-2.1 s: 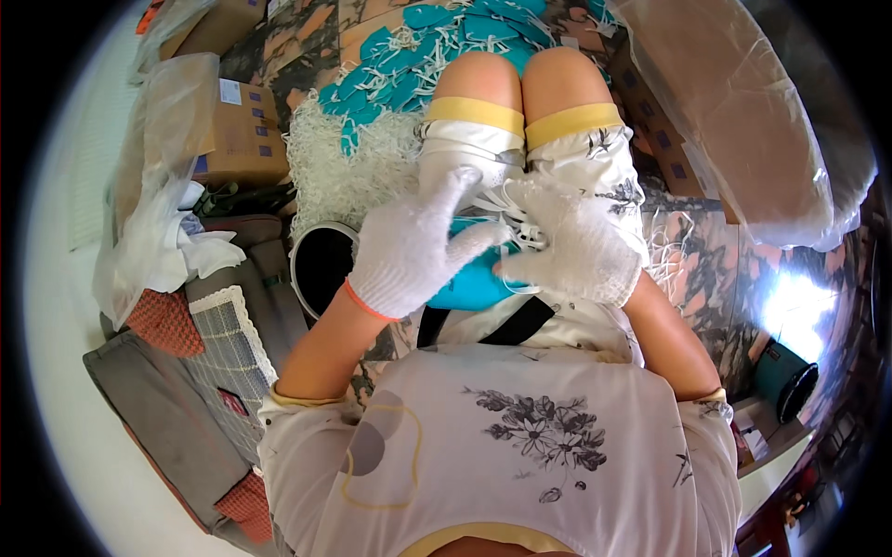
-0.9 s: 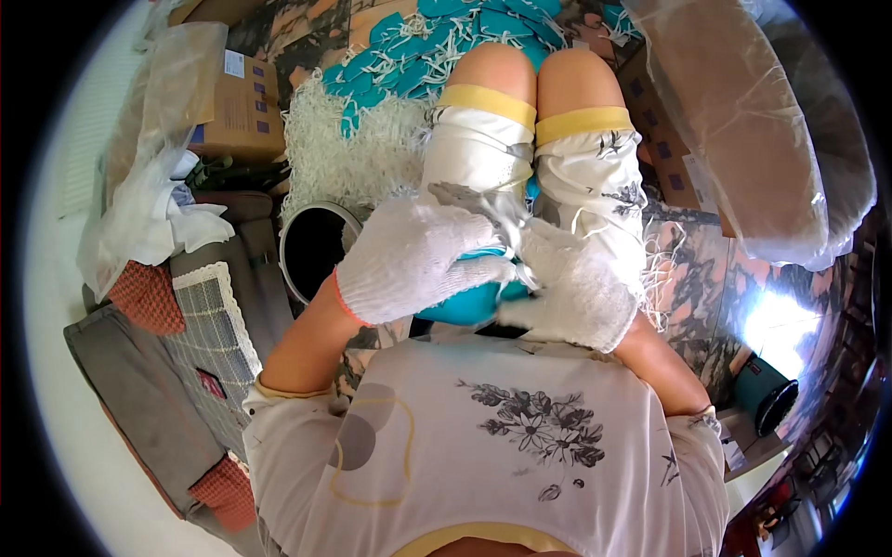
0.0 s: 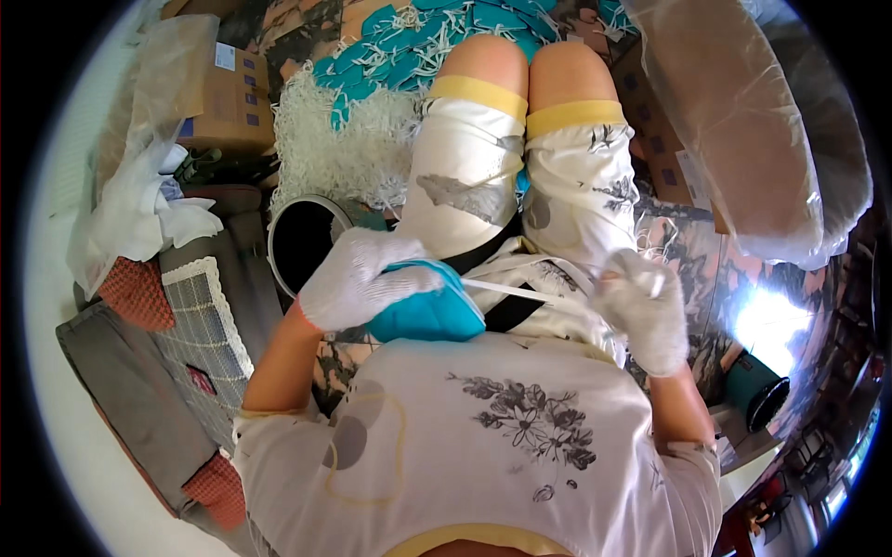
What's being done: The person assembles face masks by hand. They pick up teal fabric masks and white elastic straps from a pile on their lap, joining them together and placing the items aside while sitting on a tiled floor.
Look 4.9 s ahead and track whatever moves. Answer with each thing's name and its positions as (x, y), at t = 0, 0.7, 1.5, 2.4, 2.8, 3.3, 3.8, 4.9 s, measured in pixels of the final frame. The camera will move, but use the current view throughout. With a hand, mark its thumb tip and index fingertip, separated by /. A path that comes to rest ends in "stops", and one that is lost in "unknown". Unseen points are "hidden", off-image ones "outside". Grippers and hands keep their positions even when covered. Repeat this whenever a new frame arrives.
small stack of teal masks: (425, 306) (445, 306) (453, 224) hidden hidden hidden hidden hidden
bunch of white elastic straps: (574, 290) (565, 243) (642, 302) hidden hidden hidden hidden hidden
left hand: (424, 274)/(413, 266) (451, 288)/(448, 267) (443, 187)/(438, 178) (256, 548)/(261, 556) outside unknown
right hand: (611, 287)/(617, 271) (563, 239)/(549, 216) (688, 314)/(685, 309) unknown

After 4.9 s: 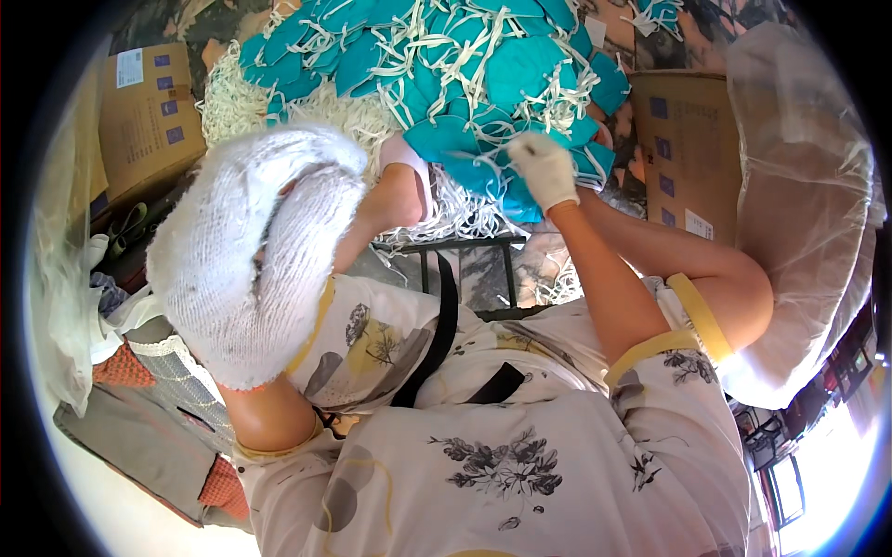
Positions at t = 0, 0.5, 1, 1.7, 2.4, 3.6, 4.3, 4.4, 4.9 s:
large bundle of teal masks with white straps: (524, 78) (520, 90) (489, 86) (558, 69) (529, 322) (539, 331) stops
small stack of teal masks: hidden hidden hidden hidden (670, 241) (643, 109) hidden outside outside
left hand: (304, 183)/(308, 155) (420, 214)/(417, 160) (427, 225)/(441, 152) (488, 184)/(472, 132) (490, 396)/(476, 318) (601, 112)/(564, 66) unknown
right hand: (517, 149)/(516, 149) (558, 102)/(570, 97) (509, 77)/(528, 84) (568, 102)/(584, 94) (485, 361)/(499, 344) (670, 128)/(651, 95) (722, 382)/(740, 360) (771, 442)/(791, 428) (748, 547)/(782, 541)

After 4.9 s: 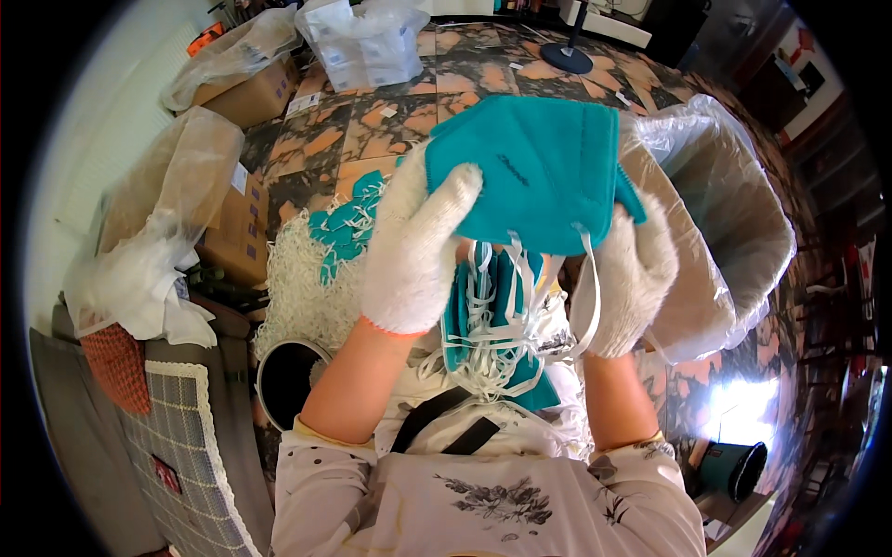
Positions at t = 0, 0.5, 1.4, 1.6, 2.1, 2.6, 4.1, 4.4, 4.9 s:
small stack of teal masks: (527, 174) (530, 219) (684, 116) (704, 132) (725, 212) (525, 456) (584, 362) (515, 369) (443, 361)
bunch of white elastic straps: (551, 299) (509, 315) (582, 239) (590, 249) (563, 351) (484, 395) hidden hidden (507, 375)
round bucket with pale rim and black interior: (295, 384) (295, 384) (295, 384) (295, 384) (295, 384) (295, 384) (325, 396) (329, 394) (336, 392)
left hand: (471, 168)/(485, 134) (497, 212)/(490, 187) (567, 338)/(583, 302) (559, 339)/(573, 342) (481, 393)/(482, 404) (470, 439)/(479, 432) (372, 401)/(362, 400) (370, 386)/(361, 385) (433, 381)/(433, 346)
right hand: (600, 208)/(603, 184) (606, 214)/(585, 216) (653, 148)/(630, 125) (642, 159)/(643, 117) (718, 232)/(679, 241) (507, 439)/(491, 415) (586, 372)/(566, 344) (531, 368)/(515, 352) (523, 399)/(546, 342)

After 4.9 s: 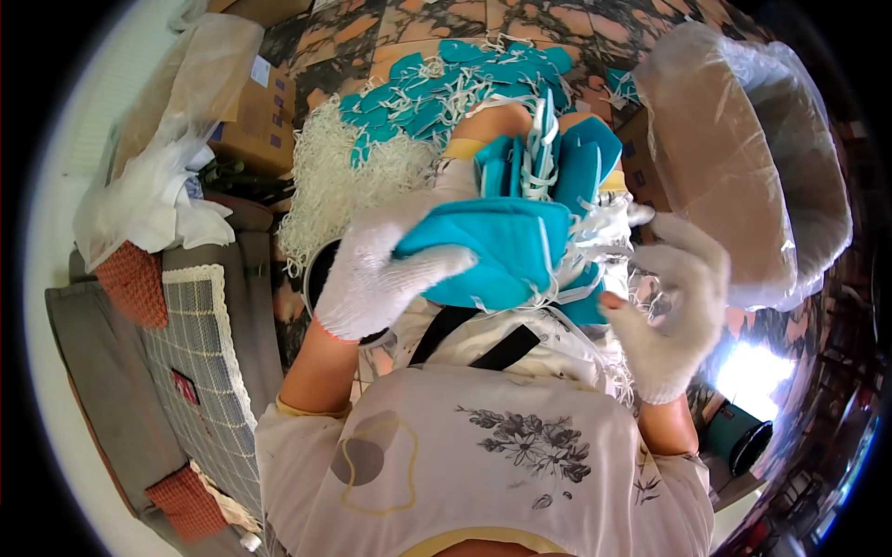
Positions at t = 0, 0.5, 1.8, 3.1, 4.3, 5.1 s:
small stack of teal masks: (488, 251) (521, 337) (444, 342) (483, 294) (437, 329) (487, 365)
bunch of white elastic straps: (564, 278) (547, 282) (586, 339) (517, 277) (547, 342) (550, 343)
left hand: (474, 273)/(477, 231) (485, 355)/(511, 263) (423, 324)/(413, 333) (464, 304)/(469, 254) (437, 323)/(442, 307) (481, 332)/(483, 330)
right hand: (578, 311)/(618, 246) (562, 297)/(539, 275) (622, 356)/(624, 361) (503, 297)/(511, 254) (578, 377)/(568, 366) (565, 336)/(544, 352)

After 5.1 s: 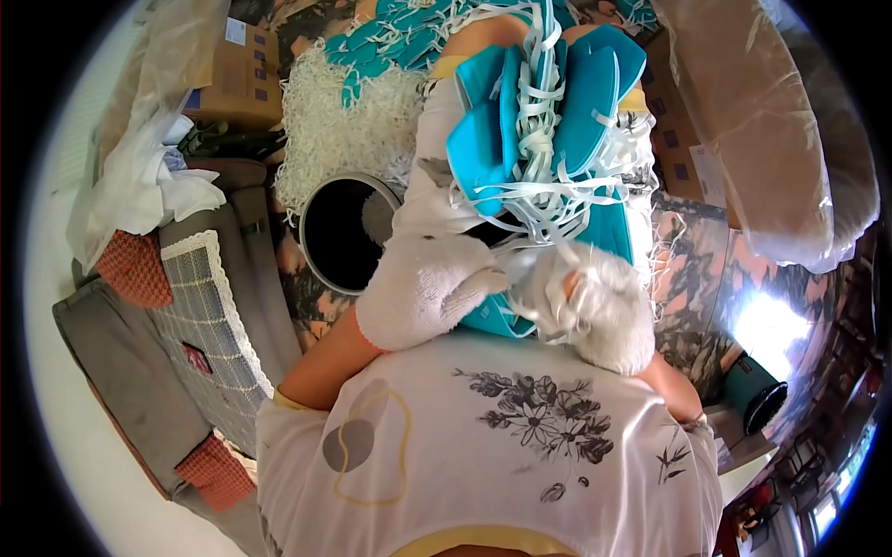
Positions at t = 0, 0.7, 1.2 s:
small stack of teal masks: (491, 315) (467, 307) (589, 315)
bunch of white elastic straps: (560, 292) (652, 302) hidden
left hand: (482, 277)/(484, 274) (458, 235)/(459, 236) (605, 244)/(608, 245)
right hand: (578, 286)/(553, 303) (678, 306)/(681, 290) (740, 311)/(708, 271)

